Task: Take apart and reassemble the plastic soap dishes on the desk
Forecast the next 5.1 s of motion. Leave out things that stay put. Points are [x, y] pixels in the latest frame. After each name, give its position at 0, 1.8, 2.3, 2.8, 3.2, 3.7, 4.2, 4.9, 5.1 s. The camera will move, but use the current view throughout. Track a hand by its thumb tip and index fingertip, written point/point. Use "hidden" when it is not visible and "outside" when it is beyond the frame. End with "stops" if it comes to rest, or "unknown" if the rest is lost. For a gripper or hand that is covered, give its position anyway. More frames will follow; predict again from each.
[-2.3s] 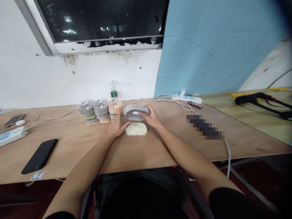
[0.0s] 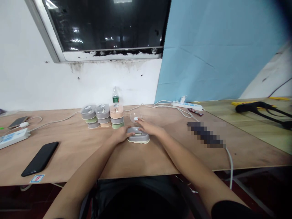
gray slotted soap dish body: [138, 135] [135, 132] [136, 132] [137, 131] [136, 131] [136, 130] [136, 129] [135, 127] [135, 124]
clear soap dish lid: [136, 117] [140, 119] [141, 114] [137, 126] [136, 127] [136, 127] [136, 125] [135, 123] [135, 121]
left hand: [135, 133]/[131, 126] [126, 130]/[126, 126] [134, 134]/[130, 123] [138, 135]/[128, 122] [136, 137]/[130, 124] [135, 135]/[130, 122] [132, 132]/[131, 122] [132, 131]/[127, 123] [131, 131]/[127, 122]
right hand: [139, 129]/[135, 121] [142, 122]/[141, 123] [148, 112]/[149, 116] [141, 121]/[144, 129] [138, 123]/[139, 122] [139, 124]/[137, 122] [140, 129]/[137, 121] [140, 132]/[139, 119] [138, 130]/[139, 118]

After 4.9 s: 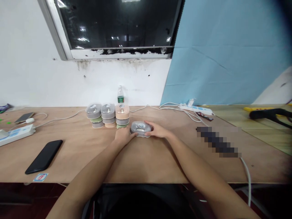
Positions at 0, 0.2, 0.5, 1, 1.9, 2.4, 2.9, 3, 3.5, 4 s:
gray slotted soap dish body: [141, 129] [141, 126] [140, 126] [137, 124] stops
clear soap dish lid: [141, 125] [141, 123] [140, 123] [137, 121] [135, 120] stops
right hand: [145, 135]/[144, 121] [143, 132]/[144, 120] [143, 132]/[144, 119] [139, 130]/[142, 121] [142, 131]/[141, 127] stops

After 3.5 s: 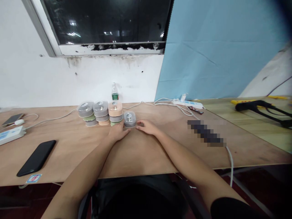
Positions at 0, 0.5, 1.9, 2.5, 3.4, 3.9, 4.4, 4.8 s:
gray slotted soap dish body: [130, 120] [130, 120] [130, 120] [130, 120] [134, 118] [155, 109] [153, 112] [150, 110]
clear soap dish lid: [129, 116] [129, 116] [144, 113] [139, 111] [137, 110] stops
left hand: [130, 130]/[126, 123] [130, 129]/[126, 122] [132, 132]/[128, 120] [132, 133]/[130, 123] [135, 134]/[129, 118] [134, 135]/[131, 122] [135, 135]/[133, 124] [135, 135]/[133, 125]
right hand: [137, 128]/[136, 124] [137, 127]/[136, 123] [150, 114]/[151, 112] [141, 115]/[141, 110] [140, 120]/[139, 118] [159, 110]/[160, 112] [157, 114]/[159, 115] [150, 114]/[153, 113]

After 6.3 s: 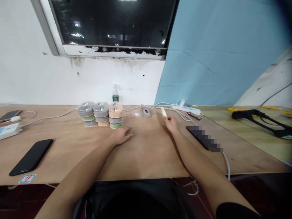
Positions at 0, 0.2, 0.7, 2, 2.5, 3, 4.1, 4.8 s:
cream soap dish tray: [164, 113] [163, 114] [158, 115] [156, 113] stops
peach slotted soap dish body: [115, 111] [115, 111] [115, 111] [116, 111] [140, 132] [137, 132] [137, 132] [136, 126]
clear soap dish lid: [115, 106] [115, 106] [115, 106] [115, 107] [140, 127] [138, 127] [135, 111] [134, 111]
left hand: [132, 135]/[132, 129] [132, 135]/[132, 129] [132, 135]/[132, 130] [119, 120]/[119, 111] [140, 143]/[143, 130] [138, 143]/[136, 121] [140, 143]/[138, 129] [136, 134]/[136, 124]
right hand: [163, 117]/[165, 119] [165, 114]/[165, 117] [157, 120]/[161, 118] [151, 122]/[151, 117] [141, 121]/[139, 120] [139, 121]/[139, 118] [138, 116]/[134, 114] [142, 125]/[139, 116]

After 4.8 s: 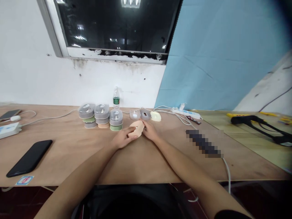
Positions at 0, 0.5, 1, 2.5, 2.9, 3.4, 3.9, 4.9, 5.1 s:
peach slotted soap dish body: [136, 128] [131, 120] [135, 125] [135, 126] [135, 127] [133, 123] [135, 113] [145, 113] [146, 113]
cream soap dish tray: [140, 130] [150, 114] [161, 111] [155, 115] stops
left hand: [136, 136]/[136, 127] [133, 133]/[133, 121] [136, 138]/[136, 126] [136, 139]/[136, 128] [136, 140]/[137, 128] [135, 135]/[135, 125] [134, 133]/[132, 119] [121, 125]/[119, 115] [120, 124]/[119, 115]
right hand: [143, 128]/[140, 118] [152, 119]/[151, 116] [163, 118]/[166, 116] [155, 118]/[156, 116] [157, 119]/[155, 117] [145, 121]/[144, 117] [136, 126]/[133, 125] [148, 117]/[146, 116] [148, 116]/[146, 115]

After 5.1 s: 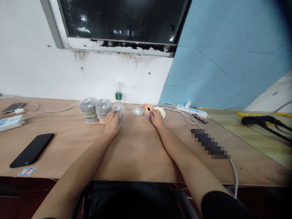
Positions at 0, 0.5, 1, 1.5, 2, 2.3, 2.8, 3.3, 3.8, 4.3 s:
gray slotted soap dish body: [118, 113] [120, 114] [127, 117] [132, 121] [131, 122] [131, 122] [134, 126] stops
clear soap dish lid: [118, 108] [120, 109] [127, 112] [133, 117] [132, 117] [132, 117] [135, 113] [142, 102] [137, 110] [137, 110]
left hand: [122, 120]/[120, 111] [123, 120]/[120, 111] [129, 124]/[128, 116] [133, 128]/[132, 119] [132, 127]/[128, 113] [132, 127]/[127, 114] [134, 133]/[129, 113] [134, 132]/[130, 114] [134, 133]/[134, 120] [134, 133]/[134, 122]
right hand: [151, 113]/[149, 112] [151, 113]/[149, 112] [139, 119]/[139, 112] [139, 122]/[139, 114] [140, 119]/[138, 112] [139, 120]/[137, 114] [141, 116]/[140, 112] [145, 108]/[149, 103] [140, 112]/[141, 109] [140, 115]/[138, 112]

